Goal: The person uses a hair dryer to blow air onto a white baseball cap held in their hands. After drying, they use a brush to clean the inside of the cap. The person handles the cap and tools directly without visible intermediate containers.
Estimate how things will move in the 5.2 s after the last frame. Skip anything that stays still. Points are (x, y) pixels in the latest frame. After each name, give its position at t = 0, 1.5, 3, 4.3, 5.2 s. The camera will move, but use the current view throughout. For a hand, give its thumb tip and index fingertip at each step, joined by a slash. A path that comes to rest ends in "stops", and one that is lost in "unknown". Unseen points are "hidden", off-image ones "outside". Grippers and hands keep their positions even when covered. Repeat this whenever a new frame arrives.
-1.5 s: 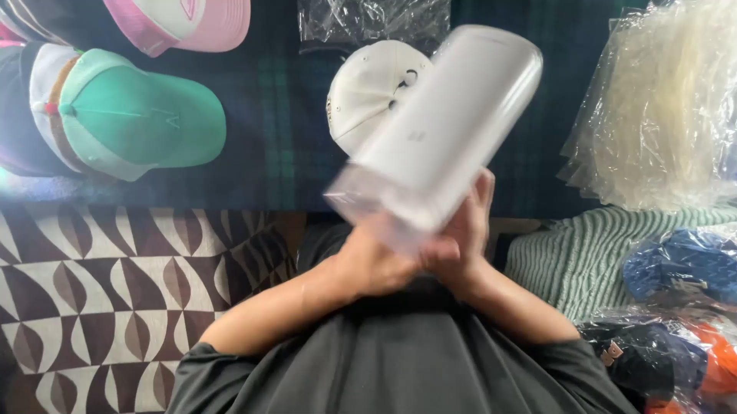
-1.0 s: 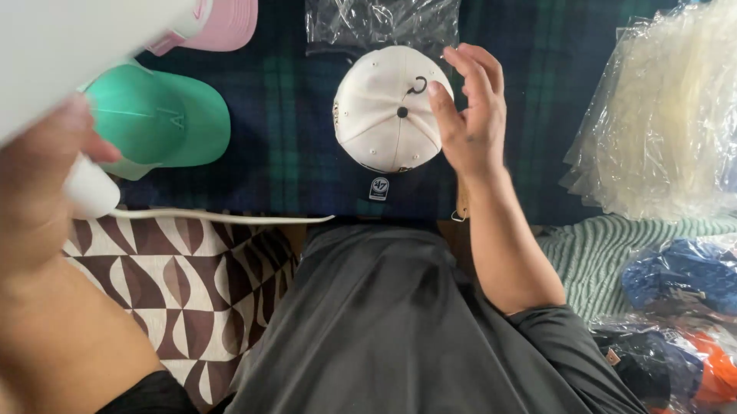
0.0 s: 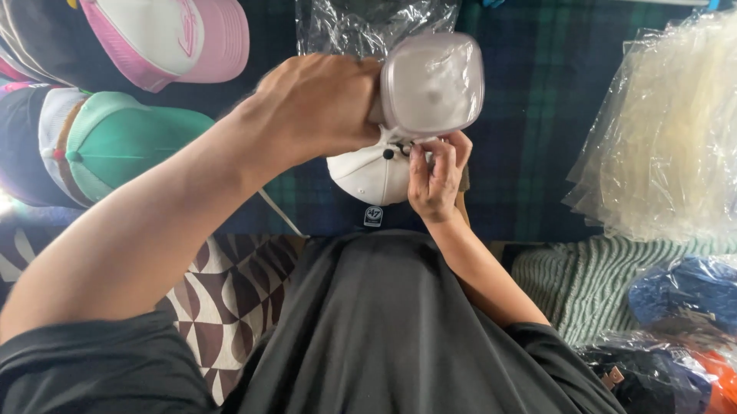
white handheld steamer (hair dryer style): (424, 87) (431, 95) (271, 110) (412, 63) (263, 94)
left hand: (371, 127)/(371, 99) (389, 130)/(369, 99) (262, 145)/(258, 150) (404, 116)/(356, 107) (261, 147)/(242, 154)
right hand: (419, 148)/(420, 148) (419, 152)/(417, 152) (422, 148)/(418, 120) (424, 150)/(434, 122) (421, 146)/(435, 114)

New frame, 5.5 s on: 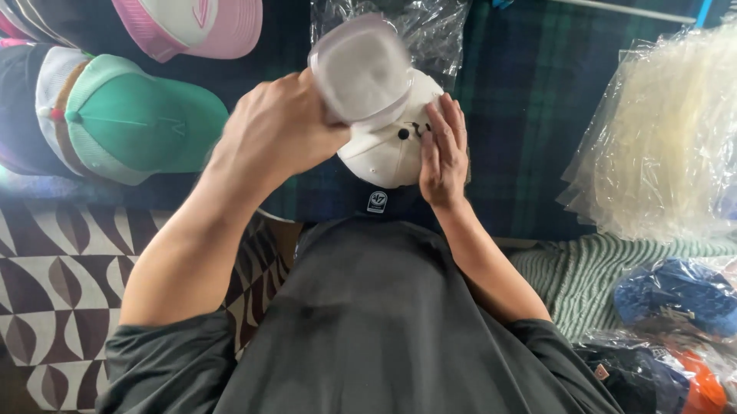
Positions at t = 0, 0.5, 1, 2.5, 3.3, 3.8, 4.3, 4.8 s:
white handheld steamer (hair dryer style): (360, 75) (338, 87) (301, 110) (342, 114) (381, 76) (343, 103) (283, 137) (338, 50)
left hand: (334, 128)/(316, 109) (312, 141)/(291, 136) (299, 159)/(287, 157) (324, 160)/(299, 128) (338, 127)/(322, 106) (313, 153)/(301, 135) (293, 164)/(291, 167) (330, 101)/(302, 91)
right hand: (430, 134)/(430, 108) (426, 127)/(442, 93) (419, 117)/(439, 84) (430, 116)/(439, 86) (432, 120)/(439, 89) stops

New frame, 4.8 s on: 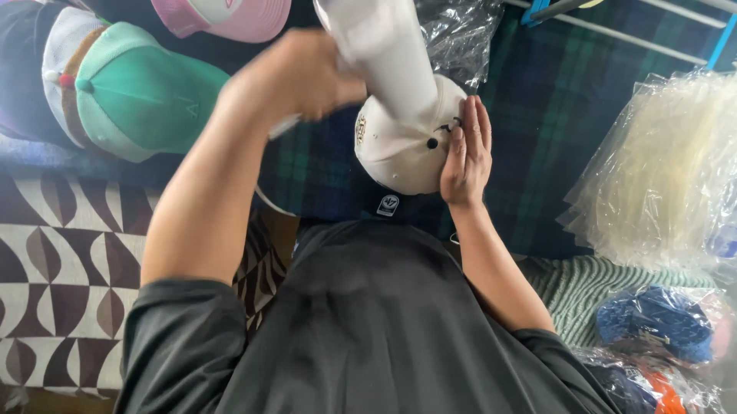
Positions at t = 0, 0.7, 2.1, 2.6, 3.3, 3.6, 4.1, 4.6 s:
white handheld steamer (hair dryer style): (380, 48) (281, 150) (513, 115) (490, 36) (532, 65) (517, 98) (549, 95) (537, 180)
left hand: (366, 100)/(334, 86) (331, 186)/(330, 198) (398, 182)/(364, 128) stops
right hand: (459, 132)/(470, 100) (409, 240)/(420, 201) (511, 169)/(530, 144) (510, 84)/(518, 58) (545, 92)/(540, 97) (532, 124)/(528, 136) (533, 138)/(548, 153) (515, 224)/(531, 230)

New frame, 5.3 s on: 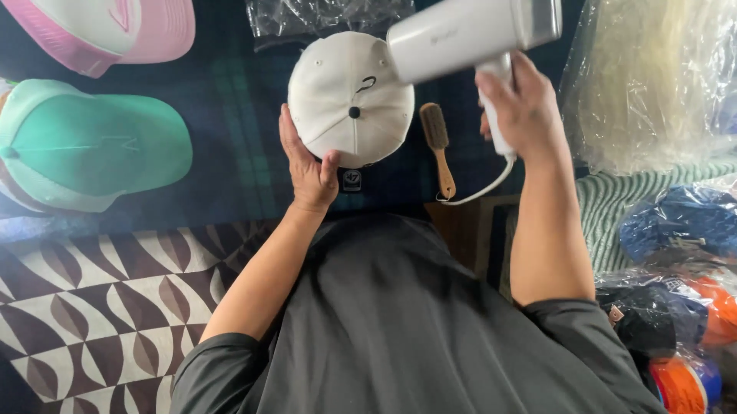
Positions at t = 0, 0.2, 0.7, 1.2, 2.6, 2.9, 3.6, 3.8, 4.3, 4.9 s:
white handheld steamer (hair dryer style): (474, 34) (474, 64) (466, 100) (465, 59) (437, 117) (448, 152) (474, 137) (442, 95) (482, 94) (442, 76)
right hand: (479, 77)/(486, 71) (481, 98)/(476, 103) (463, 131)/(457, 141) (450, 114)/(472, 135) (423, 170)/(448, 167) (436, 192)/(465, 182) (470, 184)/(491, 162) (444, 149)/(465, 128) (484, 140)/(510, 123) (455, 133)/(473, 112)

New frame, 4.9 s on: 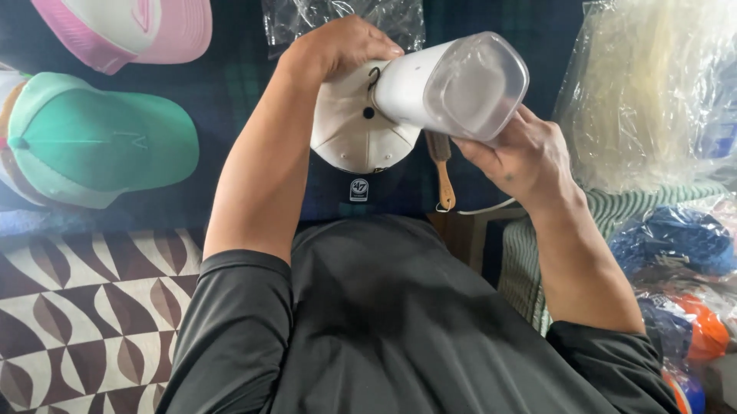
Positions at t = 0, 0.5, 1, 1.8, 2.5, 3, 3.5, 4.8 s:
white handheld steamer (hair dryer style): (451, 87) (461, 42) (471, 105) (461, 33) (462, 181) (436, 185) (429, 181) (308, 179)
left hand: (396, 53)/(400, 54) (382, 49)/(396, 63) (361, 68)/(386, 54) (361, 58)/(384, 52) (288, 96)/(295, 93) (315, 154)/(316, 148) (317, 154)/(320, 151) (343, 224)/(339, 201)
right hand: (463, 141)/(480, 122) (469, 97)/(476, 74) (478, 128)/(474, 138) (478, 67)/(474, 76) (454, 211)/(462, 203) (430, 218)/(454, 211) (421, 219)/(447, 215) (334, 259)/(329, 213)

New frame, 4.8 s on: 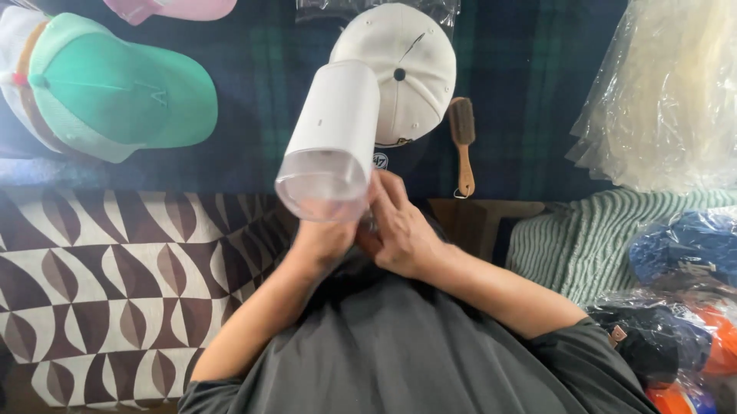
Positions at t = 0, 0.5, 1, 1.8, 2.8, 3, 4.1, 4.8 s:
white handheld steamer (hair dryer style): (332, 140) (365, 143) (334, 178) (340, 181) (321, 176) (342, 182) outside outside
left hand: (363, 191)/(362, 167) (345, 181)/(329, 141) (327, 194)/(307, 182) (323, 175)/(309, 170) (316, 183)/(317, 182) (325, 192)/(320, 185) (271, 48)/(267, 45) (340, 56)/(308, 40)
right hand: (352, 225)/(352, 175) (415, 49)/(402, 26) (416, 46)/(405, 20) (417, 47)/(408, 22) (417, 46)/(406, 23) (418, 45)/(406, 22) (417, 36)/(406, 9) (417, 41)/(413, 16)

